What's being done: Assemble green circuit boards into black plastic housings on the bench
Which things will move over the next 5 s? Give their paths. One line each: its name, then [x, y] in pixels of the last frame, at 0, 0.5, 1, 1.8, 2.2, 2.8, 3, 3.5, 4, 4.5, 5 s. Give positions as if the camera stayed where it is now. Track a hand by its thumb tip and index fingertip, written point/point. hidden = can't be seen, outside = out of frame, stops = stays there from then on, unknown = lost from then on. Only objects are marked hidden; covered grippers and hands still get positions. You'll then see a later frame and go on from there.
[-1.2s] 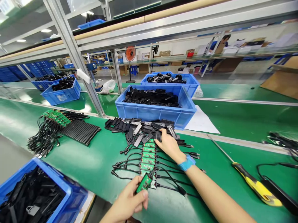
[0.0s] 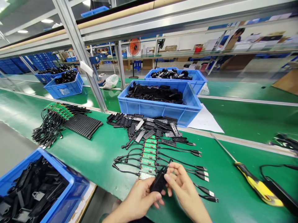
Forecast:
green circuit board with cables: [159, 181] [182, 183] [279, 192] hidden hidden hidden hidden hidden hidden hidden hidden
green circuit board with cables: [146, 177] [146, 177] [151, 176] [150, 175] [157, 175] [159, 179] [160, 179] [248, 178] hidden hidden hidden
green circuit board with cables: [148, 170] [148, 170] [148, 170] [148, 170] [148, 170] [148, 170] [148, 170] [148, 170] [150, 170] [148, 171] [158, 172]
black plastic housing cover: [160, 181] [182, 183] [279, 192] hidden hidden hidden hidden hidden hidden hidden hidden
black plastic housing cover: hidden hidden hidden [173, 139] [169, 172] [160, 179] [160, 179] [235, 177] hidden hidden hidden
black plastic housing cover: hidden hidden hidden hidden hidden hidden hidden hidden hidden [174, 127] [165, 171]
left hand: [165, 196]/[168, 191] [172, 206]/[170, 180] [142, 179]/[144, 172] [152, 180]/[152, 177] [166, 192]/[165, 178] [168, 195]/[168, 186] [163, 192]/[166, 188] [159, 188]/[161, 169] [142, 173]/[146, 168] [152, 177]/[149, 172] [166, 189]/[165, 176]
right hand: [165, 172]/[165, 169] [195, 173]/[184, 165] [268, 170]/[262, 168] [171, 140]/[172, 142] [171, 163]/[172, 164] [165, 171]/[166, 170] [165, 173]/[159, 171] [243, 166]/[234, 153] [253, 159]/[250, 156] [176, 130]/[175, 123] [170, 165]/[169, 161]

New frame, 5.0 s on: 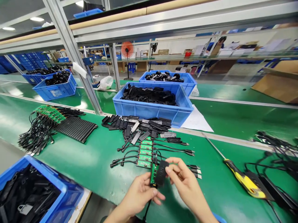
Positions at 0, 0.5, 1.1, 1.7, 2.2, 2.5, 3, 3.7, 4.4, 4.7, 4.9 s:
green circuit board with cables: [154, 175] [157, 180] [237, 179] [262, 182] hidden hidden hidden hidden hidden hidden hidden
green circuit board with cables: [144, 164] [144, 164] [144, 164] [146, 170] [146, 171] [152, 172] [160, 181] [182, 183] hidden hidden hidden
green circuit board with cables: [145, 158] [145, 158] [145, 158] [145, 158] [145, 158] [145, 158] [145, 158] [145, 158] [146, 166] [146, 162] [143, 159]
black plastic housing cover: [161, 173] [157, 180] [237, 179] [262, 182] hidden hidden hidden hidden hidden hidden hidden
black plastic housing cover: hidden hidden hidden hidden [173, 138] [168, 165] [160, 181] [178, 182] hidden hidden hidden
left hand: [162, 191]/[161, 178] [163, 193]/[164, 186] [146, 175]/[147, 165] [142, 173]/[142, 167] [145, 178]/[145, 167] [157, 183]/[156, 173] [168, 200]/[166, 186] [166, 195]/[166, 175] [141, 171]/[142, 162] [146, 168]/[145, 164] [142, 164]/[144, 163]
right hand: [166, 166]/[165, 163] [162, 173]/[159, 166] [237, 165]/[225, 153] [187, 141]/[187, 138] [170, 134]/[171, 135] [176, 160]/[173, 159] [165, 178]/[162, 172] [191, 173]/[180, 164] [210, 144]/[209, 143] [161, 128]/[162, 126] [162, 126]/[161, 127]

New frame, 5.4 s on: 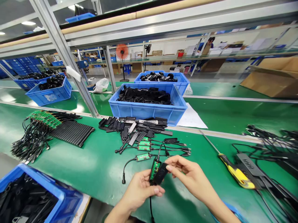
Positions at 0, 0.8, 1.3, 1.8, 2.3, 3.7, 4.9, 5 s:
green circuit board with cables: [155, 170] [160, 177] [214, 172] hidden hidden hidden hidden hidden
green circuit board with cables: [143, 157] [143, 157] [143, 157] [146, 161] [145, 165] [165, 177] [270, 175] [270, 175]
black plastic housing cover: [161, 173] [160, 177] [213, 172] hidden hidden hidden hidden hidden
black plastic housing cover: hidden hidden hidden hidden [140, 143] [165, 177] [269, 176] [269, 176]
left hand: [165, 192]/[162, 177] [166, 189]/[166, 183] [162, 184]/[159, 157] [152, 168]/[148, 145] [140, 173]/[141, 164] [171, 189]/[171, 184] [129, 143]/[129, 137] [128, 141]/[128, 135]
right hand: [166, 165]/[165, 164] [165, 169]/[165, 165] [218, 158]/[203, 149] unknown

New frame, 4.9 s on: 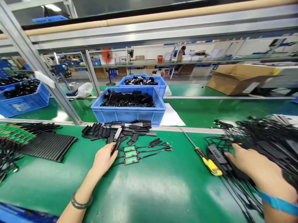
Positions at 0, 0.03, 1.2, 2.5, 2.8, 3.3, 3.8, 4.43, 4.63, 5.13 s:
green circuit board with cables: [131, 160] [131, 160] [132, 169] [152, 178] [166, 175] hidden hidden hidden hidden hidden
green circuit board with cables: [131, 154] [131, 154] [131, 154] [131, 154] [131, 154] [134, 160] [133, 167] [146, 175] [152, 178] [159, 178]
black plastic housing cover: hidden hidden [147, 134] [152, 176] [161, 173] hidden hidden hidden hidden hidden
black plastic housing cover: hidden hidden hidden hidden hidden hidden [141, 132] [155, 175] [155, 182] [153, 177]
left hand: [115, 150]/[115, 144] [114, 147]/[113, 141] [138, 171]/[136, 170] [150, 186]/[154, 179] [160, 186]/[160, 169] [140, 176]/[136, 152] [132, 173]/[131, 166] [153, 188]/[151, 178] [161, 200]/[159, 182] [156, 185]/[156, 180]
right hand: [225, 145]/[227, 146] [216, 144]/[217, 144] [150, 136]/[145, 133] [156, 168]/[150, 170] [172, 162]/[162, 159] [215, 140]/[212, 138] [140, 133]/[142, 133] [159, 167]/[161, 168] [158, 173]/[159, 172] [159, 167]/[155, 167]

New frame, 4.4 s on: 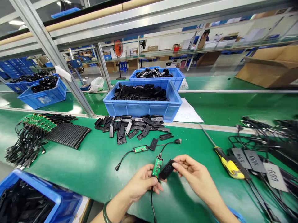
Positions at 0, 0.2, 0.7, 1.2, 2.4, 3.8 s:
green circuit board with cables: [157, 168] [164, 172] [166, 171] [221, 173] hidden hidden
green circuit board with cables: [140, 149] [140, 149] [140, 149] [140, 149] [145, 162] [226, 156]
black plastic housing cover: [167, 170] [166, 176] [164, 171] [215, 171] hidden hidden
black plastic housing cover: [153, 144] [153, 144] [153, 144] [153, 144] [163, 149] [222, 155]
left hand: [164, 181]/[162, 172] [172, 194]/[170, 177] [168, 179]/[167, 174] unknown
right hand: [172, 163]/[173, 163] [170, 168]/[170, 168] [171, 162]/[166, 162] [220, 154]/[204, 146] [159, 141]/[156, 141] [221, 140]/[208, 133]

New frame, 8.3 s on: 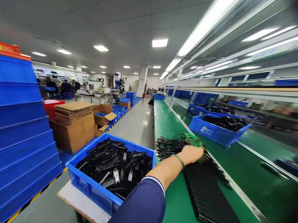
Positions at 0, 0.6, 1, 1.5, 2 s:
panel of joined green circuit boards with cables: [197, 151] outside hidden hidden hidden
left hand: [202, 154]/[199, 152] [271, 187]/[276, 196] unknown

